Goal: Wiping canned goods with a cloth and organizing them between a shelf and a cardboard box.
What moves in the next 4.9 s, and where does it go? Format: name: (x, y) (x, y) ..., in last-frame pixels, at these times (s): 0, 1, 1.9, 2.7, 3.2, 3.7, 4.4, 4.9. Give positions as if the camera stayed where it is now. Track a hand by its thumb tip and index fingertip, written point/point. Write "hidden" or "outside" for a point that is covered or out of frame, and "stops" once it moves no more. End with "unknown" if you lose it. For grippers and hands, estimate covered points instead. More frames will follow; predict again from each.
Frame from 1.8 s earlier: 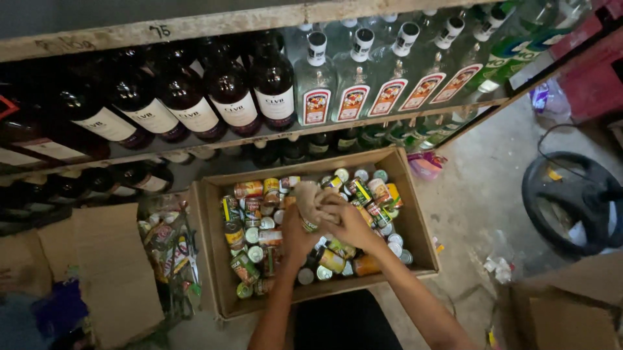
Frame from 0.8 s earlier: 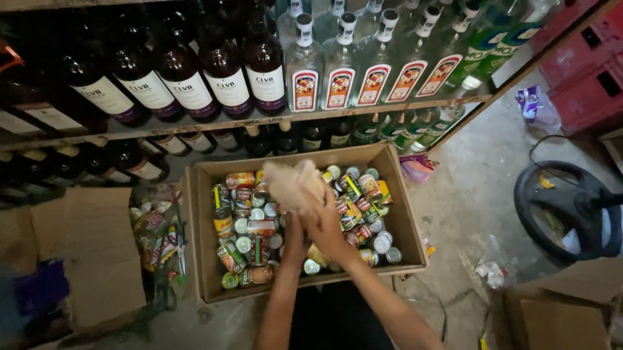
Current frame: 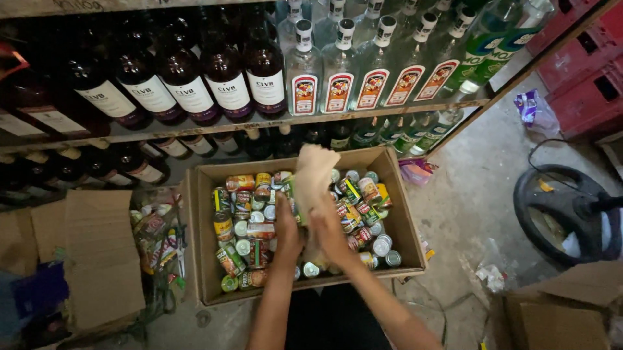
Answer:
beige wiping cloth: (314, 183) (318, 186) (304, 200) (300, 183) (321, 187) (329, 197) hidden hidden
green Fresca can: hidden hidden (298, 220) hidden hidden (326, 234) outside outside
left hand: (282, 194)/(301, 194) (286, 195)/(302, 197) (312, 223)/(290, 193) (306, 215)/(302, 195) (308, 210)/(303, 195) (314, 217)/(303, 212) outside outside
right hand: (319, 212)/(319, 190) (312, 214)/(322, 194) (307, 230)/(312, 206) (311, 223)/(309, 203) (315, 206)/(323, 196) (351, 185)/(344, 194) outside outside

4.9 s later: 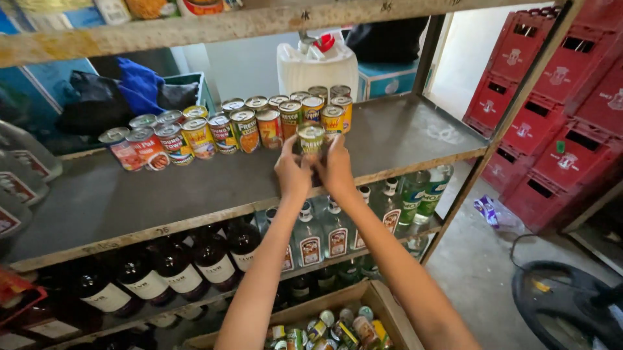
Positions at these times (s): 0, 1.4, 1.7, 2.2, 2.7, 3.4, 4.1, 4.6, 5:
green Fresca can: (311, 142) hidden hidden hidden hidden (303, 171) stops
left hand: (306, 156)/(296, 136) outside outside outside outside outside outside outside outside
right hand: (310, 154)/(329, 143) outside outside outside outside outside outside outside outside

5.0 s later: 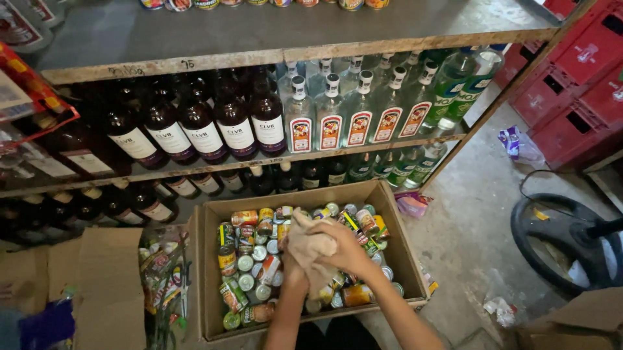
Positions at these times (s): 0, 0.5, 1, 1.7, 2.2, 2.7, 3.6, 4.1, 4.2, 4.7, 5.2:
beige wiping cloth: (311, 248) (330, 243) (312, 224) (308, 209) (321, 219) (321, 226) (335, 228) (329, 223) (333, 227) (338, 248) (338, 248)
red and green Young's Town can: hidden (303, 251) (304, 242) (304, 223) (304, 209) (306, 214) (308, 230) (309, 238) (308, 238) (304, 151) outside
left hand: (289, 234)/(298, 230) (289, 228)/(306, 229) (288, 221)/(294, 216) (300, 223)/(293, 213) (290, 211)/(304, 211) (303, 221)/(310, 221) (312, 230)/(323, 231) (293, 222)/(309, 225) (290, 223)/(307, 226) (322, 155)/(289, 139) (266, 13)/outside
right hand: (318, 262)/(309, 234) (341, 254)/(325, 239) (309, 230)/(305, 227) (304, 225)/(313, 196) (324, 201)/(330, 184) (314, 216)/(324, 197) (341, 210)/(342, 205) (330, 239)/(332, 219) (336, 234)/(335, 214) (307, 186)/(311, 138) (273, 16)/outside

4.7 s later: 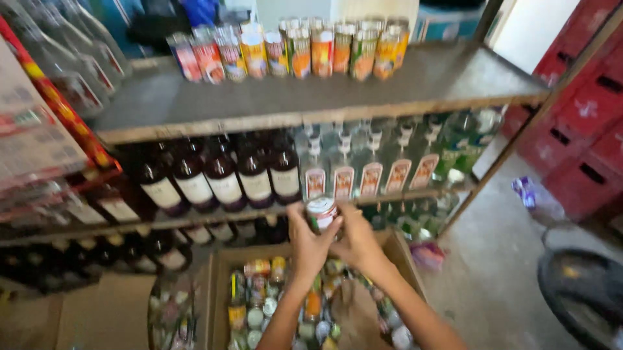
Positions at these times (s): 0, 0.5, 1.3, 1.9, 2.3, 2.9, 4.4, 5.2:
beige wiping cloth: (354, 311) (354, 311) (354, 311) (354, 311) (357, 320) (343, 319) (332, 310) (345, 312)
red and green Young's Town can: (322, 214) (297, 90) (292, 75) hidden hidden hidden hidden hidden
orange-red and white can: hidden hidden hidden hidden (287, 330) (303, 342) hidden (327, 317)
left hand: (338, 218)/(309, 203) (294, 105)/(283, 88) (286, 99)/(287, 90) (306, 255)/(304, 253) outside/(278, 336) (311, 348)/(292, 336) (335, 313)/(325, 298) (334, 319)/(325, 304)
right hand: (325, 246)/(329, 203) (299, 107)/(312, 73) (291, 103)/(281, 94) (329, 269)/(325, 243) (359, 348)/(348, 314) (351, 321)/(351, 307) (334, 328)/(333, 304) (342, 314)/(351, 298)

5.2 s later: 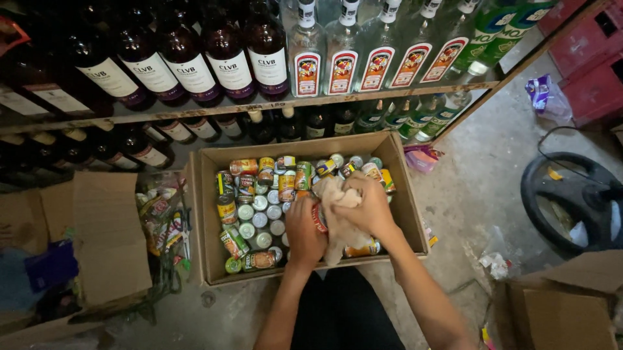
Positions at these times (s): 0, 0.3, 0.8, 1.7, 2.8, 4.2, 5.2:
beige wiping cloth: (339, 212) (339, 210) (337, 211) (346, 202) (323, 199) (321, 201) (302, 204)
orange-red and white can: (318, 217) (311, 211) (312, 217) (299, 204) (304, 202) hidden hidden
left hand: (324, 214)/(315, 200) (316, 210)/(307, 198) (320, 210)/(308, 201) (318, 211)/(296, 193) (298, 190)/(300, 188) (322, 212)/(305, 184) (315, 215)/(300, 193)
right hand: (334, 210)/(345, 195) (336, 222)/(348, 205) (329, 217)/(344, 202) (349, 210)/(354, 195) (327, 197)/(328, 184) (313, 211)/(325, 187) (307, 227)/(308, 197)

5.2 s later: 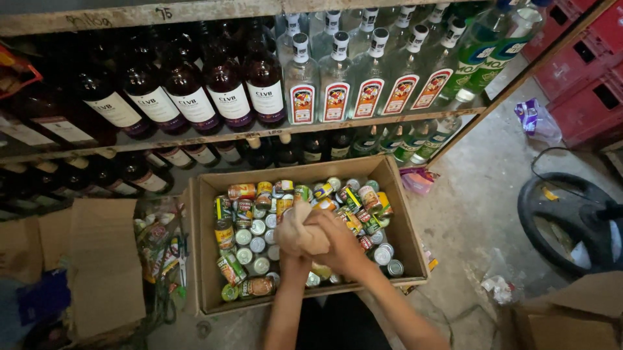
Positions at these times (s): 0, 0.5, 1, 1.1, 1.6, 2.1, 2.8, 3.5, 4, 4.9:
beige wiping cloth: (301, 232) (297, 231) (292, 235) (297, 232) (323, 250) (323, 250) (323, 250) (323, 250) (323, 250) (320, 239)
orange-red and white can: hidden hidden hidden hidden (294, 213) (340, 33) outside outside hidden hidden
left hand: (315, 243)/(300, 221) (322, 246)/(302, 222) (311, 241)/(292, 223) (305, 239)/(286, 223) (303, 217)/(290, 207) (326, 71)/(304, 24) outside outside (299, 168)/(302, 154) (275, 273)/(270, 270)
right hand: (306, 255)/(307, 225) (307, 255)/(302, 216) (301, 257)/(295, 221) (304, 254)/(302, 221) (309, 232)/(308, 207) (334, 76)/(368, 23) outside outside (312, 178)/(304, 160) (324, 251)/(318, 229)

